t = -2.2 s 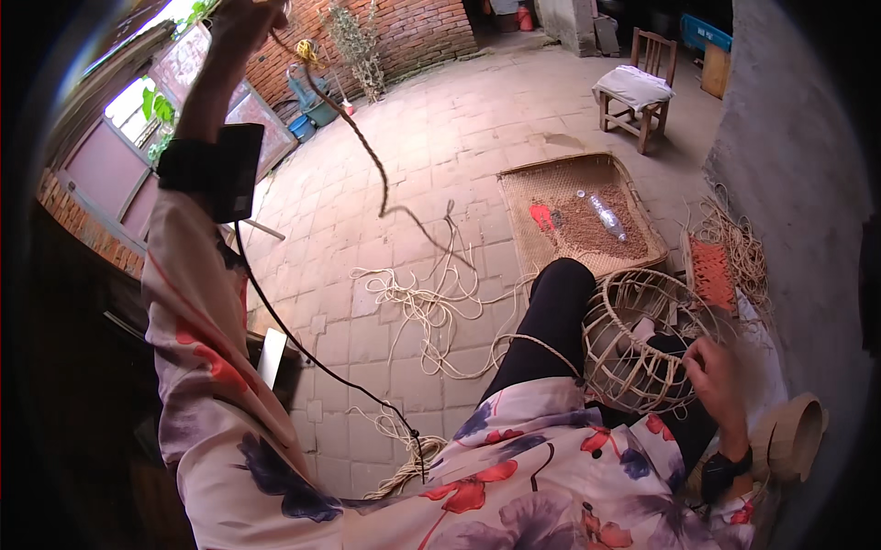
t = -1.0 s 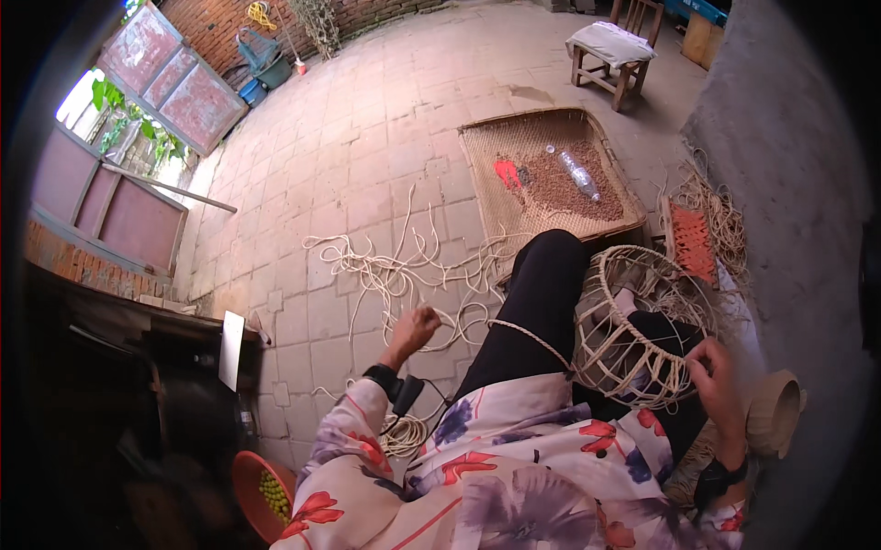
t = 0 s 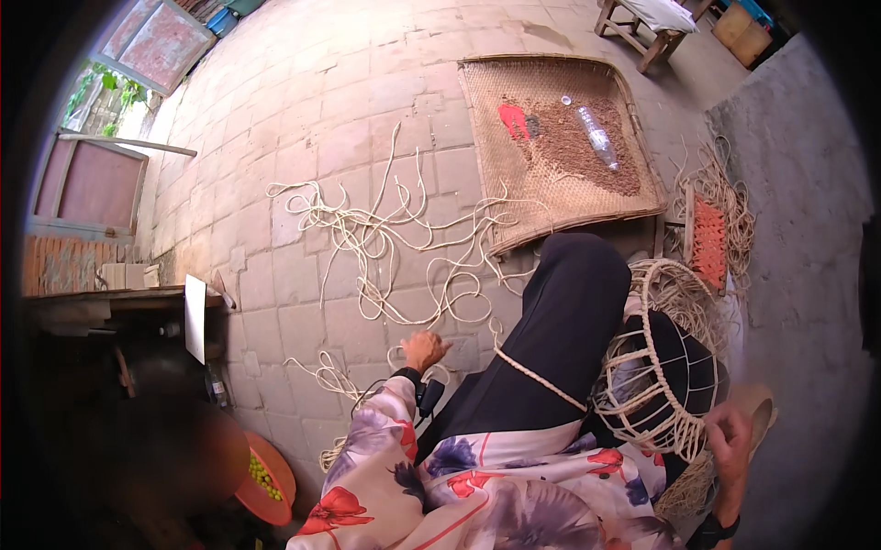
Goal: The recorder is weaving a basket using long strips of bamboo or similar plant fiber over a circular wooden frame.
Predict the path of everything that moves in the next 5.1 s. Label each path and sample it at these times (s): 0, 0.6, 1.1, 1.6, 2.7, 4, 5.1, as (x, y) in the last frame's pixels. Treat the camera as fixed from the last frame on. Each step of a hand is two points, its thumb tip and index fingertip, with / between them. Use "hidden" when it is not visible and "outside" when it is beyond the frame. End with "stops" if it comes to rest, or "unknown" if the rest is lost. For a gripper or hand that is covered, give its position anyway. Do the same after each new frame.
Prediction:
round open basket frame: (661, 357) (664, 346) (684, 357) (694, 382) (680, 364) (650, 340) (665, 379)
short twisted fiber cord: (447, 300) (469, 248) (413, 194) hidden hidden hidden hidden
long twisted fiber cord: (379, 268) (379, 268) hidden hidden hidden (456, 281) (141, 115)
left hand: (450, 343)/(439, 344) (473, 284)/(475, 280) (402, 187)/(405, 194) (851, 289)/(845, 276) (427, 256)/(432, 251) (455, 310)/(452, 310) unknown
right hand: (712, 426)/(714, 428) (714, 428)/(714, 425) (701, 424)/(707, 422) (671, 406)/(679, 395) (692, 423)/(698, 422) (708, 421)/(709, 420) (699, 410)/(702, 413)

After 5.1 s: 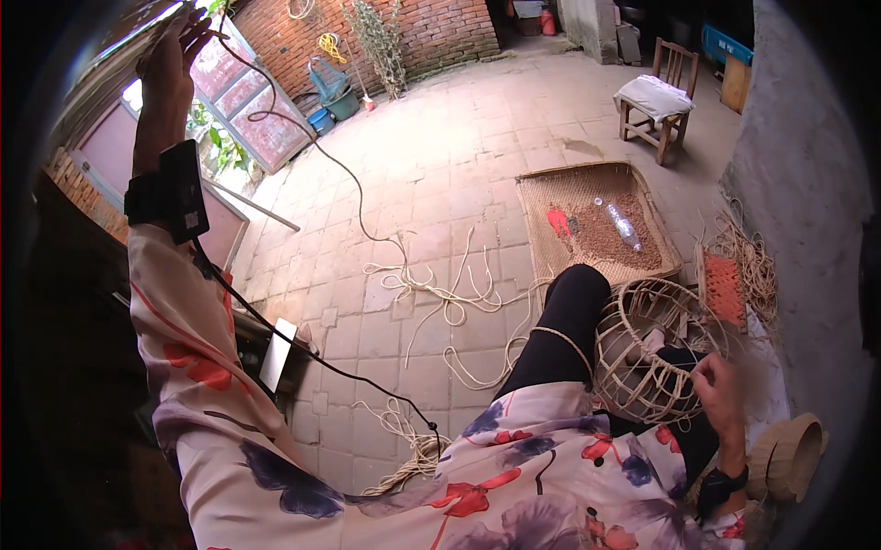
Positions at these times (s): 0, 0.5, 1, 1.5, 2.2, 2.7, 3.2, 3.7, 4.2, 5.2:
round open basket frame: (658, 351) (663, 349) (674, 337) (676, 337) (670, 337) (675, 338) (675, 337) (665, 341) (677, 338) (679, 346)
long twisted fiber cord: (337, 162) (429, 224) (679, 315) (680, 315) (728, 260) (753, 316) (704, 319) (708, 308) (737, 369) (726, 372)
left hand: (186, 20)/(193, 10) (423, 141)/(429, 140) (679, 363)/(679, 362) (676, 375)/(673, 373) (678, 380)/(679, 377) (676, 382)/(676, 379) (680, 383)/(682, 379) (683, 387)/(683, 383) (673, 379)/(676, 375) (672, 364)/(667, 375)
right hand: (698, 375)/(701, 378) (699, 375)/(701, 375) (692, 376)/(697, 373) (690, 381)/(695, 377) (767, 290)/(758, 272) (791, 315)/(794, 302) (697, 358)/(696, 348) (686, 343)/(672, 342) (776, 338)/(767, 339) (744, 377)/(733, 379)

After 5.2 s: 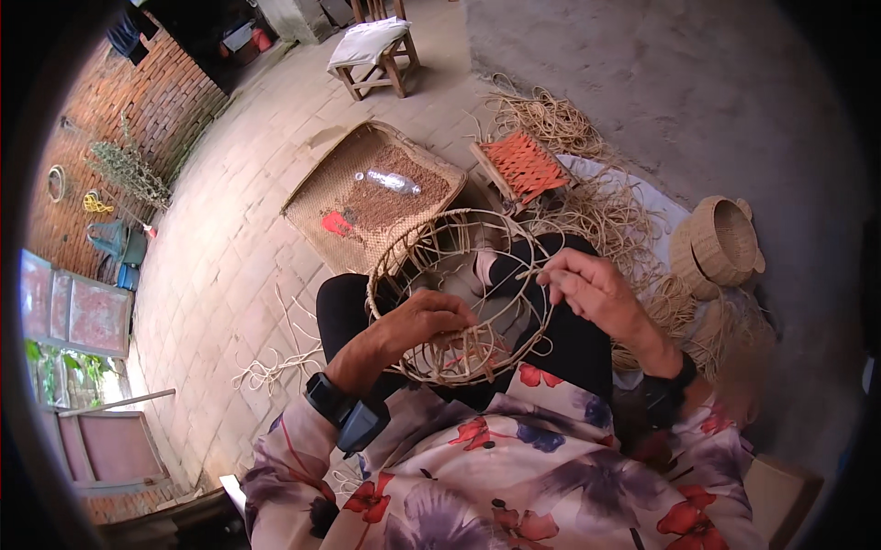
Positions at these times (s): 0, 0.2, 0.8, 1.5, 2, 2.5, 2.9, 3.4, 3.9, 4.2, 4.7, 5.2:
long twisted fiber cord: (534, 282) (515, 295) (511, 287) (504, 269) (508, 258) (478, 296) (500, 284) (492, 306) (487, 323) (483, 321) (590, 309) (588, 303)
right hand: (563, 271)/(552, 280) (528, 296)/(519, 301) (507, 320)/(511, 301) (504, 292)/(505, 285) (507, 280)/(505, 283) (483, 314)/(491, 309) (508, 293)/(513, 288) (505, 311)/(502, 306) (496, 320)/(494, 319) (490, 321)/(491, 319) (488, 324)/(493, 321) (483, 310)/(488, 305)

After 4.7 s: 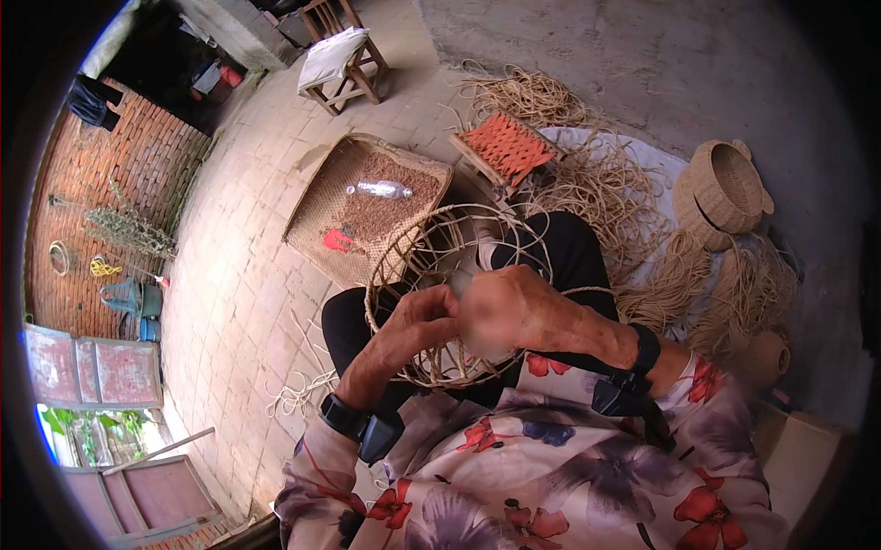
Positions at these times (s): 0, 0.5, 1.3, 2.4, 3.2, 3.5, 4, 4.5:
round open basket frame: (457, 291) (455, 292) (455, 294) (449, 298) (445, 303) (447, 302) (443, 303) (446, 296)
long twisted fiber cord: (585, 290) (581, 284) (494, 315) (482, 317) (464, 297) (469, 303) (464, 310) (474, 311)
left hand: (463, 329)/(460, 325) (465, 326)/(464, 321) (466, 326)/(452, 316) (472, 326)/(476, 306) (477, 327)/(493, 294) (477, 329)/(477, 311) (475, 332)/(477, 323) (472, 328)/(470, 329)
right hand: (480, 323)/(485, 319) (472, 310)/(477, 303) (479, 320)/(476, 317) (483, 303)/(487, 294) (491, 325)/(495, 310) (494, 326)/(492, 311) (490, 315)/(485, 304) (486, 312)/(483, 307)

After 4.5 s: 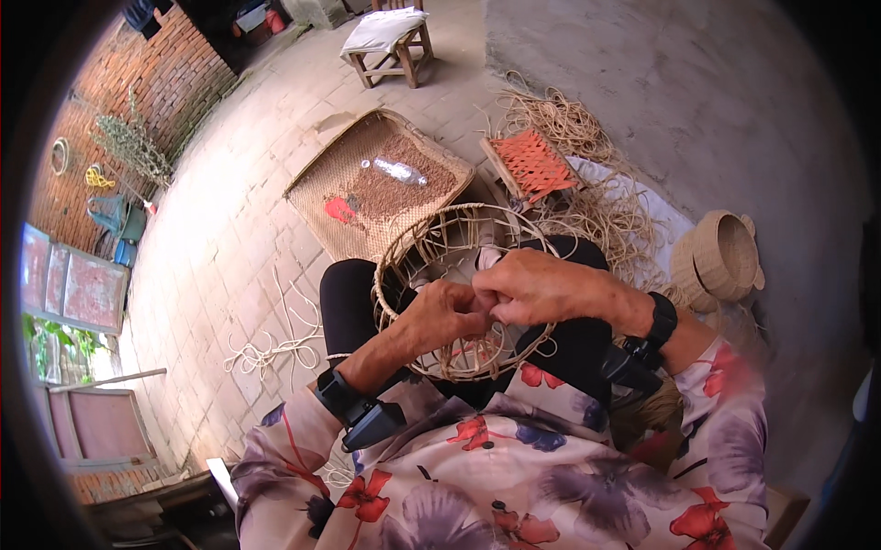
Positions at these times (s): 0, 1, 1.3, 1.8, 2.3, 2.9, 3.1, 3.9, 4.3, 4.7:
long twisted fiber cord: (489, 309) (501, 315) (501, 317) (519, 304) (539, 290) (498, 333) (507, 332) (544, 289) (552, 284) (517, 330)
left hand: (482, 325)/(477, 327) (480, 327)/(480, 320) (479, 326)/(478, 321) (483, 322)/(484, 326) (485, 324)/(499, 324) (500, 320)/(508, 323) (511, 323)/(519, 323) (504, 317)/(511, 322) stops
right hand: (505, 313)/(501, 307) (491, 320)/(486, 312) (489, 321)/(490, 317) (533, 295)/(534, 290) (507, 370)/(506, 356) (515, 348)/(522, 337) (525, 343)/(526, 325) (515, 348)/(521, 321) (517, 335)/(520, 319) (514, 339)/(517, 319)

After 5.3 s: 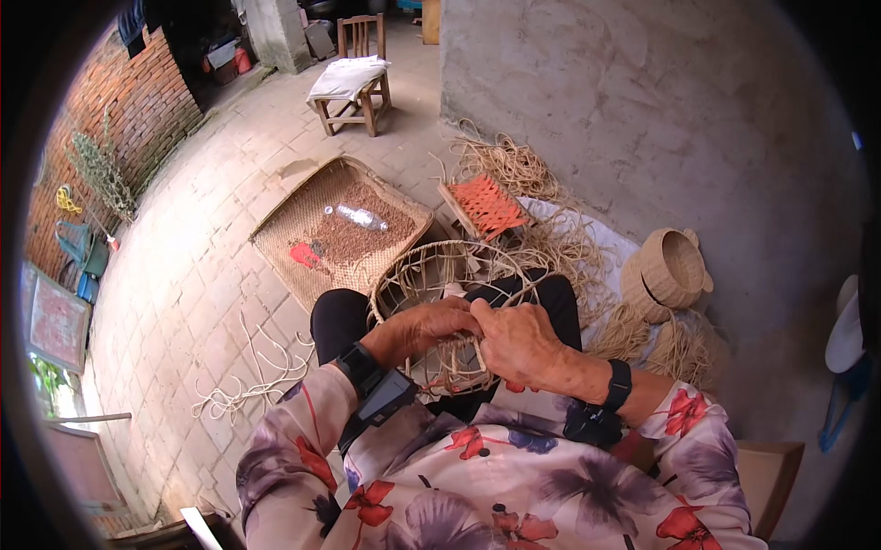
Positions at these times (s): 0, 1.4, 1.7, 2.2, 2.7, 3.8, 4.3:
long twisted fiber cord: (512, 296) (480, 397) (510, 385) (666, 259) (495, 344) (486, 341) (492, 346)
left hand: (482, 329)/(488, 331) (465, 342)/(471, 341) (469, 339)/(472, 342) (472, 339)/(477, 342) (469, 338)/(473, 342) (464, 338)/(465, 343) (467, 340)/(460, 337)
right hand: (489, 339)/(490, 320) (496, 372)/(482, 348) (507, 341)/(499, 327) (800, 168)/(796, 150) (510, 357)/(518, 350) (510, 345)/(508, 328) (509, 353)/(508, 339)

